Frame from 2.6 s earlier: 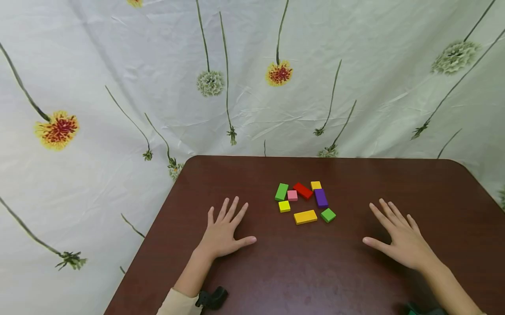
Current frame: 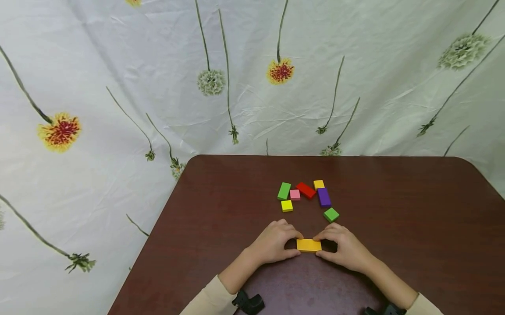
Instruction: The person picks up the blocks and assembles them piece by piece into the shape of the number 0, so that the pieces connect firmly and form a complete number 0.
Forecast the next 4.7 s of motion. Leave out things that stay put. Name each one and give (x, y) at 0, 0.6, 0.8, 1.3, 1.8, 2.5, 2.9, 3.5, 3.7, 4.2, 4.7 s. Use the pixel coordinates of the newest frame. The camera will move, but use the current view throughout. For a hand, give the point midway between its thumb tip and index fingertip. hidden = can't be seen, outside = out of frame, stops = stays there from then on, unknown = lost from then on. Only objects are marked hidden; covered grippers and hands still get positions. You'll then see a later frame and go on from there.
small green square block: (331, 214) (331, 214) (331, 214) (332, 219) (330, 232) (327, 237) stops
left hand: (291, 246) (292, 246) (292, 246) (291, 246) (291, 246) (291, 246) (291, 246) (291, 246) (284, 231) (276, 206) (274, 208)
right hand: (304, 246) (321, 213) (320, 214) (321, 219) (319, 232) (315, 238) (311, 241) (307, 244) stops

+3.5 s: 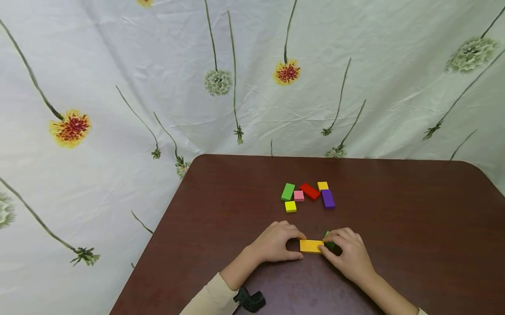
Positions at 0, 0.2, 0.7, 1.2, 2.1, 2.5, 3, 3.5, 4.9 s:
small yellow square block: (290, 207) (290, 207) (291, 206) (289, 209) (291, 230) (291, 235) (292, 237) (293, 238) (294, 241)
left hand: (294, 247) (288, 231) (279, 207) (278, 209) (280, 231) (280, 237) (281, 239) (289, 239) (291, 243)
right hand: (311, 246) (311, 246) (311, 246) (311, 246) (311, 246) (311, 246) (311, 246) (311, 246) (320, 200)

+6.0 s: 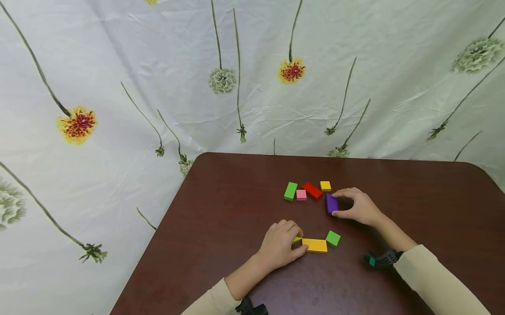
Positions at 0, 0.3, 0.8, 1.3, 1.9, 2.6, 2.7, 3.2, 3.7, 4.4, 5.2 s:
long purple block: (332, 205) (334, 211) (334, 217) stops
long green block: (290, 191) (290, 191) (290, 191) (290, 191) (290, 191) (290, 191) (290, 191) (291, 191) (290, 191) (286, 193) (294, 214)
left hand: (294, 241) (294, 241) (294, 241) (294, 241) (293, 242) (294, 242) (294, 241) (280, 193) (281, 188) (277, 192) (285, 213)
right hand: (322, 205) (323, 212) (323, 218) (324, 217) (324, 218) (320, 229) stops

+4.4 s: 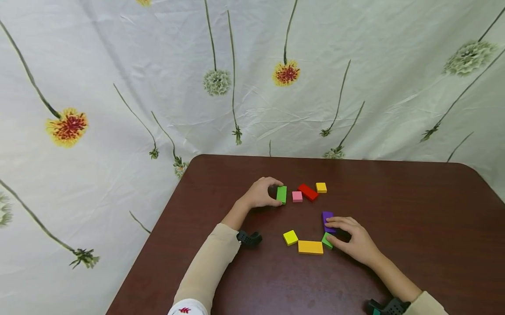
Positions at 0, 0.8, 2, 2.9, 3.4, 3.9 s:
long green block: (282, 195) (290, 216) (289, 220) stops
left hand: (273, 194) (281, 215) (280, 221) (282, 232) stops
right hand: (316, 231) (316, 232) (316, 232) (316, 200) (310, 185) (312, 188)

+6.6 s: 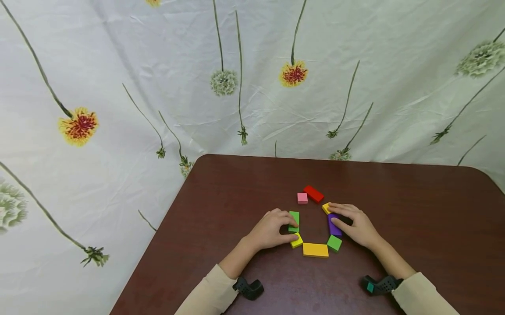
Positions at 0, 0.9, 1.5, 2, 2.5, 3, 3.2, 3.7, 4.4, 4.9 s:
left hand: (288, 232) (292, 197) (290, 200) (287, 204) (287, 206) (285, 205) (287, 211) stops
right hand: (320, 214) (320, 214) (320, 215) (319, 215) (319, 215) (320, 215) (319, 215) (320, 214) (304, 191) (301, 193)

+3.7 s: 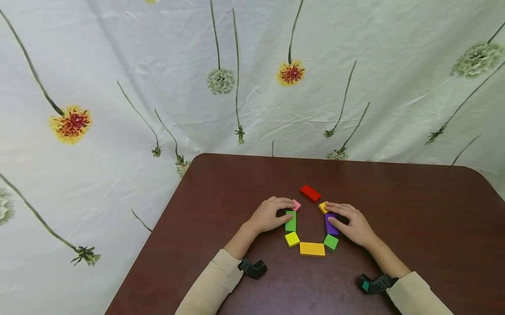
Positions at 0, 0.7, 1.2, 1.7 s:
right hand: (316, 213) (301, 191) (298, 192) (298, 198)

